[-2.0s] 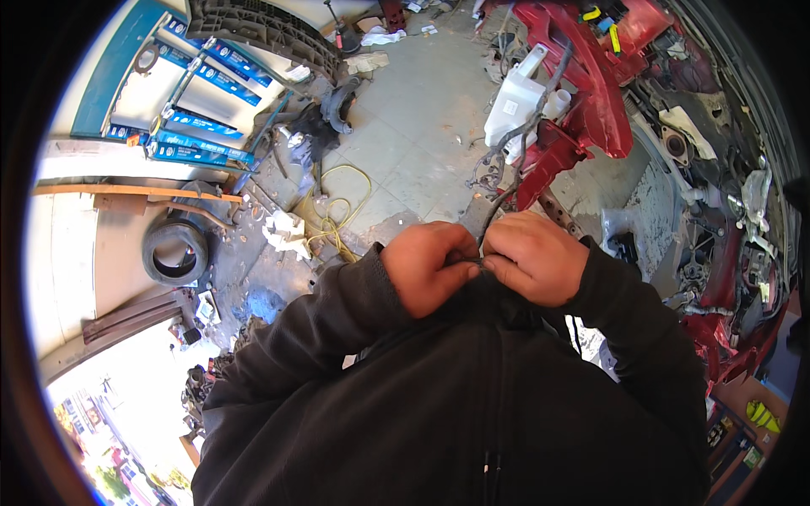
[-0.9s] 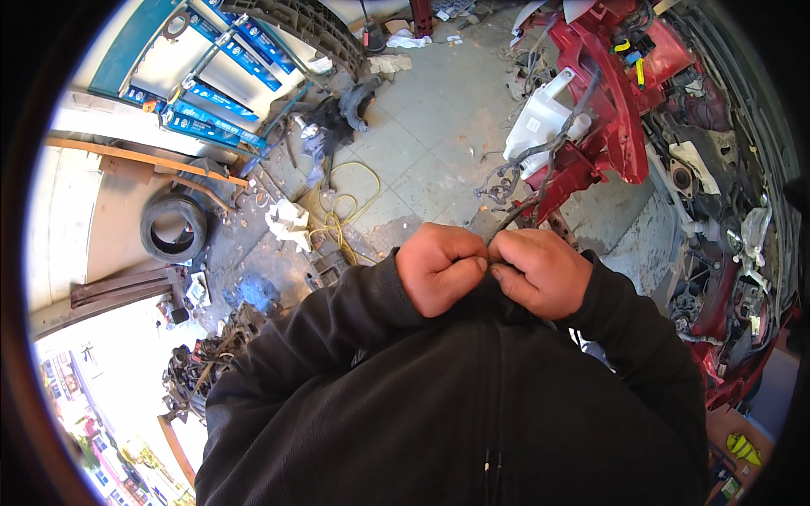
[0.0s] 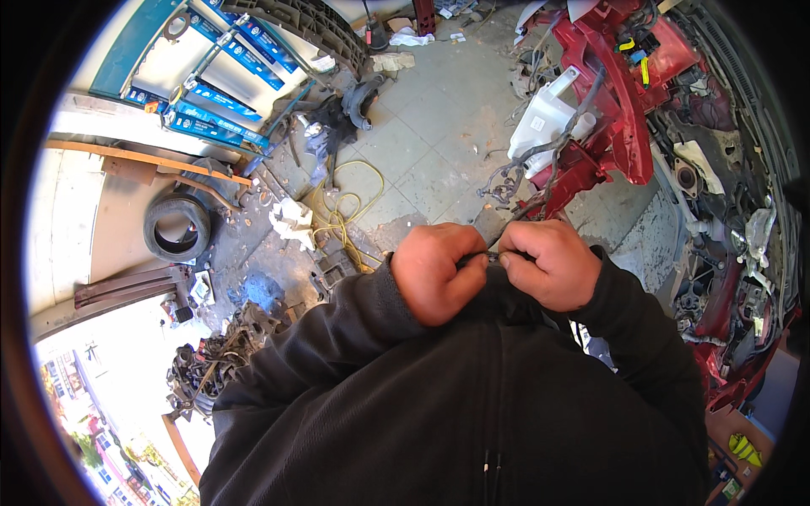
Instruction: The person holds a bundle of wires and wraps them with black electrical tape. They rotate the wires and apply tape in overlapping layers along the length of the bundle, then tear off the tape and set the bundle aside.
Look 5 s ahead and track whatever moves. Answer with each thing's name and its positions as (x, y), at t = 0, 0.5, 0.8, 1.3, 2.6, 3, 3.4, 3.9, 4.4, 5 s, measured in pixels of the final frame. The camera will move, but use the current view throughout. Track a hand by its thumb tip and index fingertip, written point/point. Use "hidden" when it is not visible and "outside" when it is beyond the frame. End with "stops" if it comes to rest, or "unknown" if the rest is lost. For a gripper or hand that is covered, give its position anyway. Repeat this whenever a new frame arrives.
black wiring harness: (505, 224) (504, 224) (502, 214) (514, 223) (519, 225) (516, 221) stops
left hand: (481, 263)/(477, 260) (481, 267)/(480, 266) (487, 264)/(485, 256) (484, 258)/(482, 259) (495, 255)/(485, 258) (490, 253)/(485, 268) (492, 252)/(486, 266) (496, 247)/(489, 259) (494, 254)/(487, 256) (492, 247)/(489, 259)
right hand: (506, 262)/(513, 256) (512, 272)/(518, 264) (507, 261)/(521, 247) (503, 247)/(499, 250) (512, 247)/(502, 245) (509, 250)/(500, 248) (508, 245)/(499, 246) (512, 247)/(503, 237) (504, 248)/(501, 244) (509, 244)/(502, 239)

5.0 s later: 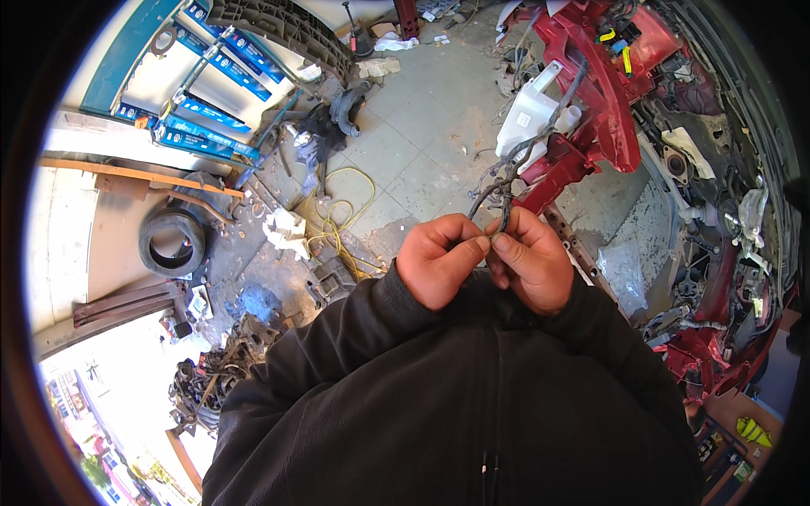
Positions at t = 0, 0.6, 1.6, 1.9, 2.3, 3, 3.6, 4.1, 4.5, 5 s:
black wiring harness: (505, 213) (507, 212) (504, 192) (524, 189) (596, 172) (594, 183) (579, 163) (584, 160) (581, 163) (569, 181)
left hand: (482, 242)/(480, 254) (485, 246)/(484, 243) (478, 233)/(483, 221) (525, 206)/(522, 213) (587, 224)/(582, 214) (616, 234)/(610, 228) (604, 219)/(608, 204) (608, 202)/(611, 212) (606, 211)/(609, 212) (592, 207)/(588, 215)
right hand: (499, 238)/(492, 233) (494, 243)/(491, 236) (513, 202)/(505, 212) (529, 220)/(519, 231) (593, 189)/(584, 180) (646, 214)/(648, 193) (628, 208)/(631, 198) (629, 194)/(626, 209) (625, 202)/(628, 215) (610, 198)/(613, 208)

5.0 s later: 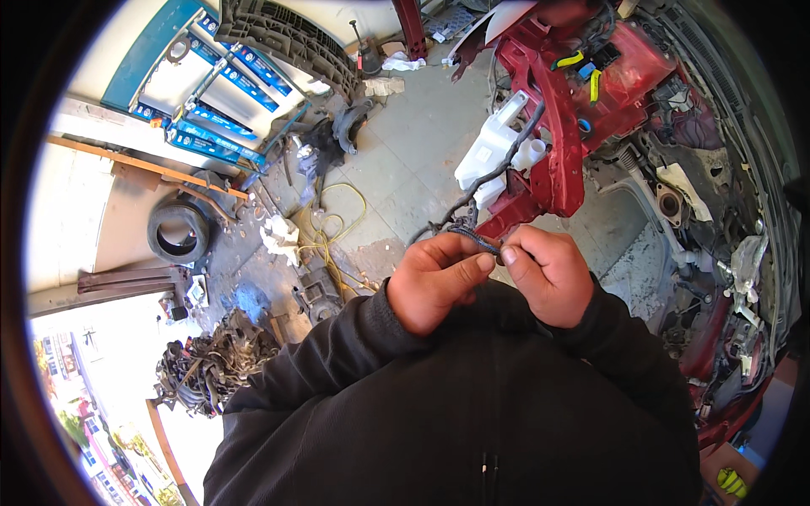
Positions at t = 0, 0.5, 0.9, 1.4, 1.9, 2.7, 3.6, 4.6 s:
black wiring harness: (461, 230) (445, 242) (441, 244) (445, 240) (449, 255) (449, 258) (446, 254) (443, 239)
left hand: (485, 258)/(486, 265) (472, 271)/(472, 278) (464, 269)/(471, 273) (473, 269)/(473, 276) (466, 297)/(463, 303) (468, 292)/(463, 309) (466, 295)/(458, 298) (464, 274)/(455, 274)
right hand: (506, 250)/(514, 260) (487, 265)/(500, 274) (480, 264)/(492, 269) (486, 263)/(492, 260) (478, 294)/(487, 282) (477, 297)/(487, 290) (485, 285)/(485, 279) (477, 269)/(476, 262)

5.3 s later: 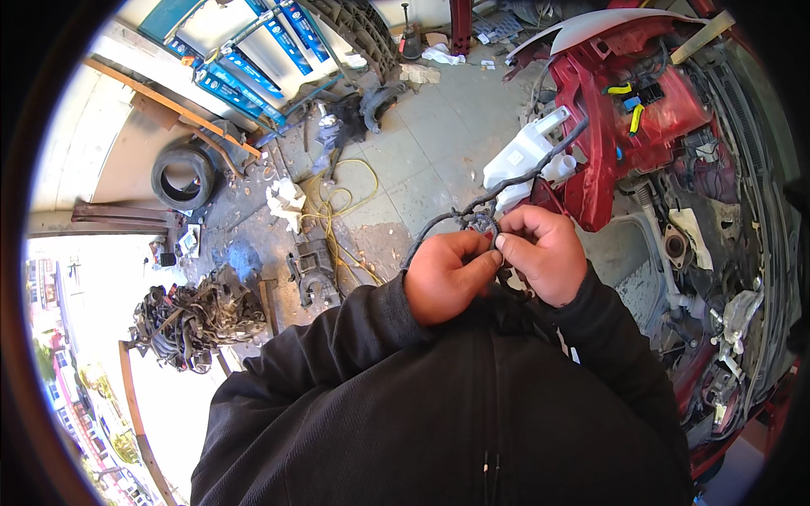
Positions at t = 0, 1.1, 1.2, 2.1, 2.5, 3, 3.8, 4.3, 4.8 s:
black wiring harness: (476, 220) (385, 253) (384, 254) (376, 267) (372, 265) (366, 263) (377, 273) (371, 277) (365, 269)
left hand: (498, 259)/(490, 271) (378, 302)/(386, 313) (376, 303)/(384, 313) (351, 300)/(354, 308) (351, 303)/(350, 313) (345, 299)/(346, 312) (352, 313)/(352, 307) (348, 314)/(348, 315) (340, 320)/(343, 313)
right hand: (502, 238)/(501, 239) (382, 291)/(397, 296) (381, 291)/(395, 297) (369, 299)/(378, 304) (356, 295)/(365, 297) (351, 298)/(360, 297) (371, 316)/(377, 314) (355, 318)/(360, 315) (358, 319)/(359, 305)

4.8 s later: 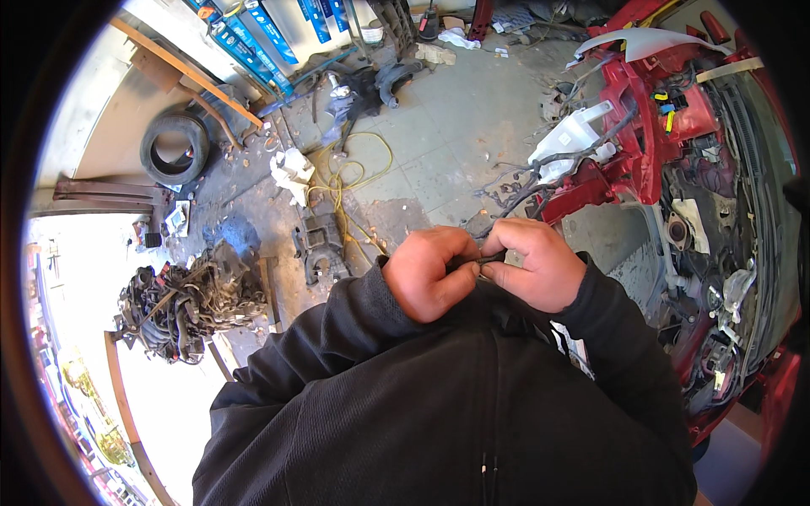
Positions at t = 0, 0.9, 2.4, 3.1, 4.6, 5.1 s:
black wiring harness: (504, 215) (526, 200) (481, 212) (553, 187) (495, 89) (494, 73)
roll of black electrical tape: hidden hidden (694, 156) (637, 144) (563, 174) (552, 177)
left hand: (471, 270)/(469, 264) (469, 267)/(462, 274) (427, 228)/(423, 254) (497, 221)/(491, 238) (422, 53)/(415, 69) (432, 31)/(425, 44)
right hand: (489, 269)/(493, 253) (506, 258)/(512, 246) (528, 220)/(540, 197) (628, 153)/(633, 144) (549, 168)/(543, 178) (539, 172)/(534, 182)

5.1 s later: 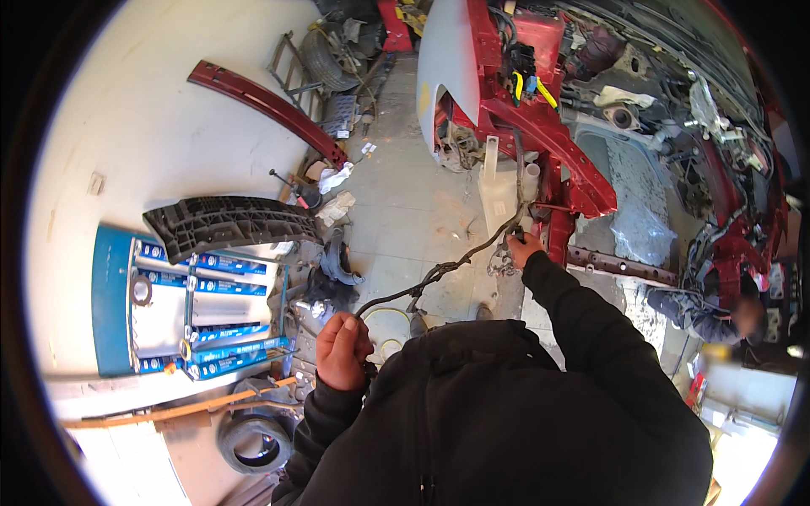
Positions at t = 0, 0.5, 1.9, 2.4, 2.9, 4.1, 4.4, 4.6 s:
black wiring harness: (418, 288) (404, 276) (413, 281) (472, 324) (490, 341) (442, 341) stops
roll of black electrical tape: (519, 235) (449, 237) (473, 304) (460, 384) (481, 413) (435, 409) (431, 406) (424, 406)
left hand: (347, 318)/(357, 332) (341, 305)/(343, 316) (383, 288)/(399, 268) (449, 379)/(459, 356) (465, 394)/(471, 376) (435, 399)/(445, 378) (432, 397)/(442, 375) (428, 393)/(441, 365)
right hand: (506, 236)/(511, 243) (455, 240)/(455, 231) (488, 307)/(476, 313) (480, 367)/(459, 381) (492, 400)/(475, 397) (465, 404)/(451, 389) (463, 407)/(451, 391) (452, 407)/(440, 390)

